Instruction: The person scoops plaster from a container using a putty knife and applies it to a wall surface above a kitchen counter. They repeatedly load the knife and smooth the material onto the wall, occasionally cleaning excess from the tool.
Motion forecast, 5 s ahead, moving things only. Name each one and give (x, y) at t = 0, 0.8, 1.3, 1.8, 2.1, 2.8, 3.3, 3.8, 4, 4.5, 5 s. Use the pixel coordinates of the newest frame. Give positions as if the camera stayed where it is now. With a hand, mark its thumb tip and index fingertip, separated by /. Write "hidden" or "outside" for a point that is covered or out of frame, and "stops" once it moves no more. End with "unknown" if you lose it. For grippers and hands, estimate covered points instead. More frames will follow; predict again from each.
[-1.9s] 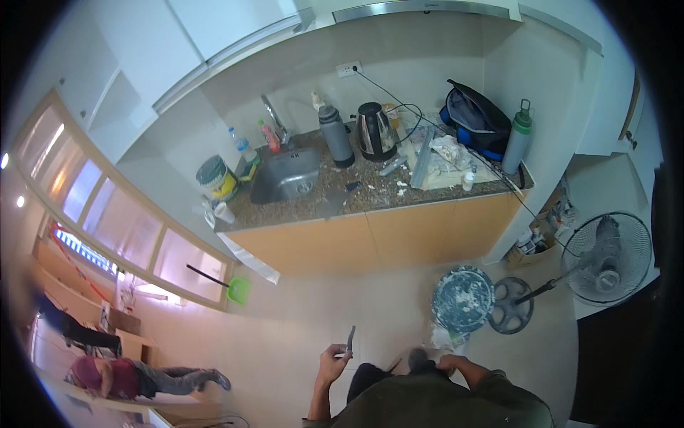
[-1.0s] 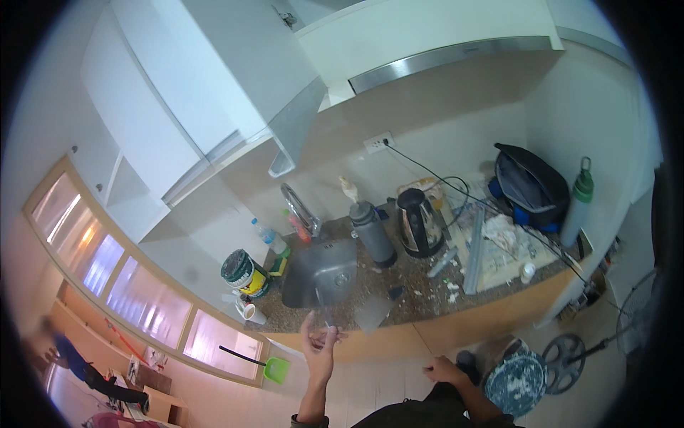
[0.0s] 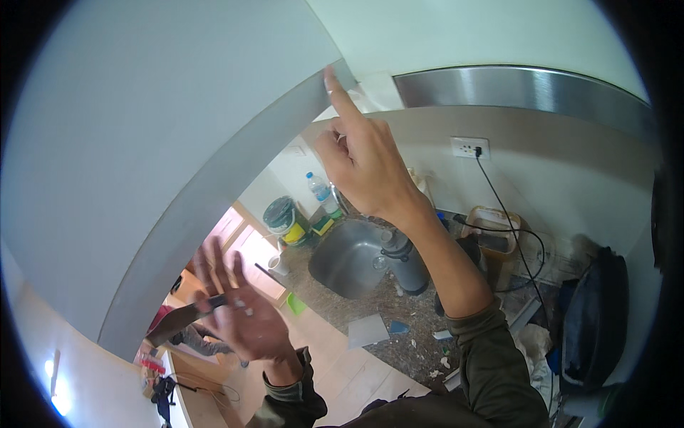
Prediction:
narrow putty knife with dark handle: (186, 316) (160, 334) (220, 323) (426, 348) (473, 335) (480, 318) hidden hidden hidden hidden hidden
wide rectangular metal scraper plate: (367, 331) (367, 331) (367, 331) (367, 331) (370, 331) (320, 320) (254, 384) outside outside outside hidden
small dark blue plastic scraper: (399, 327) (399, 327) (399, 327) (399, 327) (399, 327) (399, 320) (357, 347) outside outside outside outside
left hand: (216, 309)/(200, 272) (155, 322)/(157, 282) (234, 332)/(249, 308) (416, 369)/(419, 371) (375, 351)/(368, 348) (317, 338)/(315, 332) (258, 387)/(258, 383) outside outside outside outside
right hand: (327, 141)/(337, 79) (317, 137)/(328, 80) (345, 260)/(343, 251) (418, 357)/(421, 348) (459, 344)/(474, 327) (398, 328)/(403, 316) (356, 349)/(361, 349) outside outside outside outside

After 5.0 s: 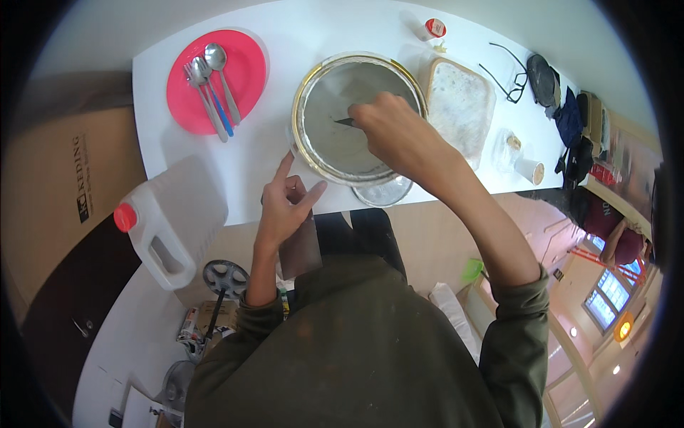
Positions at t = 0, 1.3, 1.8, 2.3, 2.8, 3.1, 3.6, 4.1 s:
wide rectangular metal scraper plate: (299, 242) (295, 219) (297, 219) (296, 215) (301, 218) (299, 221) (289, 228) (294, 244)
small dark blue plastic scraper: (346, 122) (326, 117) (322, 137) (325, 130) (327, 133) (331, 133) (358, 121) (432, 205)
left hand: (320, 187)/(292, 148) (311, 180)/(299, 146) (306, 175)/(294, 142) (305, 174)/(294, 143) (307, 174)/(296, 144) (301, 171)/(294, 152) (285, 195)/(292, 190) (280, 157)/(297, 162)
right hand: (370, 129)/(365, 124) (331, 117)/(324, 104) (328, 135)/(324, 130) (332, 128)/(325, 121) (327, 131)/(317, 118) (337, 128)/(323, 115) (383, 113)/(369, 101) (475, 243)/(464, 230)

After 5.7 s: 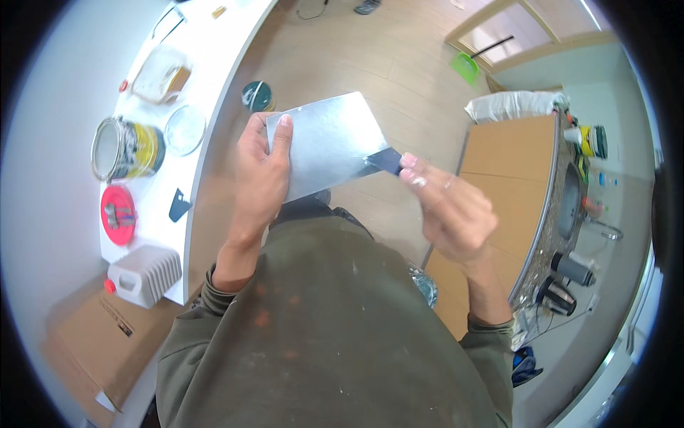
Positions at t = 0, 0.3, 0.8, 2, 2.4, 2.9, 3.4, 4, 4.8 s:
wide rectangular metal scraper plate: (326, 146) (401, 118) (431, 112) (446, 143) (447, 149) (436, 165) (475, 208) (507, 257) (556, 230)
small dark blue plastic scraper: (386, 160) (436, 166) (447, 154) (454, 177) (456, 189) (443, 210) (471, 262) (499, 288) (556, 319)
left hand: (284, 116)/(290, 119) (371, 80)/(369, 87) (417, 76)/(410, 80) (440, 98)/(433, 103) (448, 108)/(436, 110) (437, 128)/(427, 128) (482, 173)/(470, 171) (517, 234)/(510, 230) (572, 215)/(569, 213)
right hand: (424, 188)/(414, 175) (446, 195)/(451, 185) (463, 182)/(468, 166) (441, 206)/(449, 193) (446, 219)/(456, 209) (434, 244)/(448, 228) (457, 283)/(468, 278) (488, 305)/(496, 302) (550, 324)/(554, 323)

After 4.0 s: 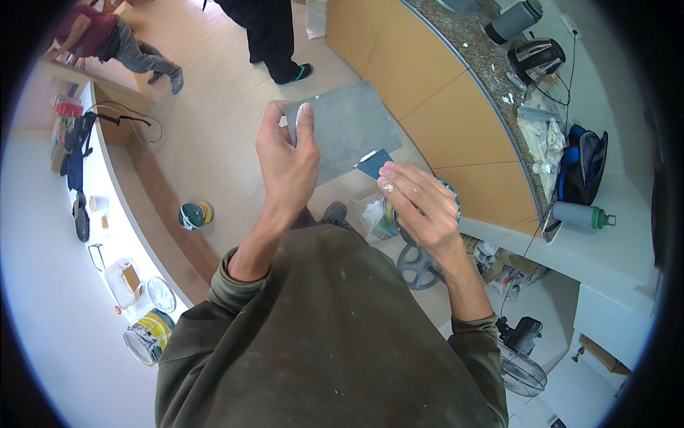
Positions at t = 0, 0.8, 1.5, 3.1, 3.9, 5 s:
wide rectangular metal scraper plate: (344, 129) (403, 19) outside hidden hidden hidden
small dark blue plastic scraper: (374, 164) (538, 78) hidden hidden hidden hidden
left hand: (307, 108)/(305, 113) outside outside unknown
right hand: (391, 192)/(388, 181) (539, 92)/(543, 86) unknown

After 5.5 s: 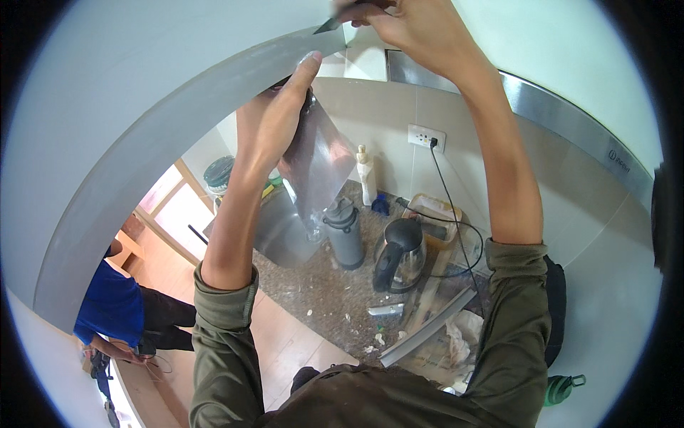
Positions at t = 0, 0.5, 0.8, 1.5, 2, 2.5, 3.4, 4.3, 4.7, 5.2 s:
wide rectangular metal scraper plate: (316, 158) (309, 164) (306, 169) (307, 169) (308, 167) (308, 168) (310, 165) (305, 169) (303, 167) (287, 210)
small dark blue plastic scraper: (330, 24) outside (328, 24) (323, 27) (317, 32) (312, 6) (325, 19) (319, 21) outside (405, 54)
left hand: (319, 60)/(304, 64) (319, 61)/(300, 80) (319, 59)/(300, 88) (315, 61)/(303, 81) (321, 62)/(303, 84) (322, 60)/(304, 80) (320, 60)/(304, 82) (319, 60)/(303, 80) (318, 64)/(299, 88) (295, 130)/(280, 108)
right hand: (360, 10)/outside outside (363, 18)/(342, 10) (360, 27)/(337, 11) (354, 23)/(332, 13) (351, 6)/outside (355, 14)/(340, 6) (355, 18)/(337, 8) outside (427, 62)/(423, 50)

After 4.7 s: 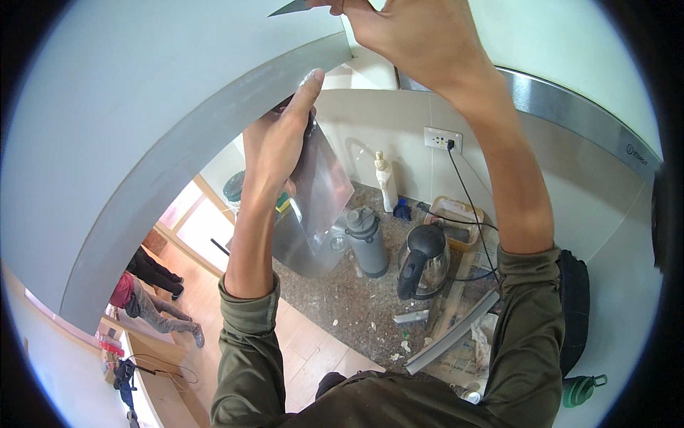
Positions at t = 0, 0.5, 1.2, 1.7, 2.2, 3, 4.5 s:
wide rectangular metal scraper plate: (320, 184) (307, 225) (305, 212) (313, 190) stops
small dark blue plastic scraper: (291, 7) (413, 60) (317, 36) (308, 19) (324, 31) hidden (330, 24)
left hand: (325, 77)/(308, 103) (309, 145)/(292, 123) (331, 102)/(315, 98) (324, 70)/(308, 88) (327, 70)/(311, 91) (326, 74)/(310, 94) (329, 74)/(315, 95)
right hand: outside (436, 67)/(430, 54) (357, 11)/(338, 3) outside (367, 8)/outside (385, 20)/(358, 7) outside

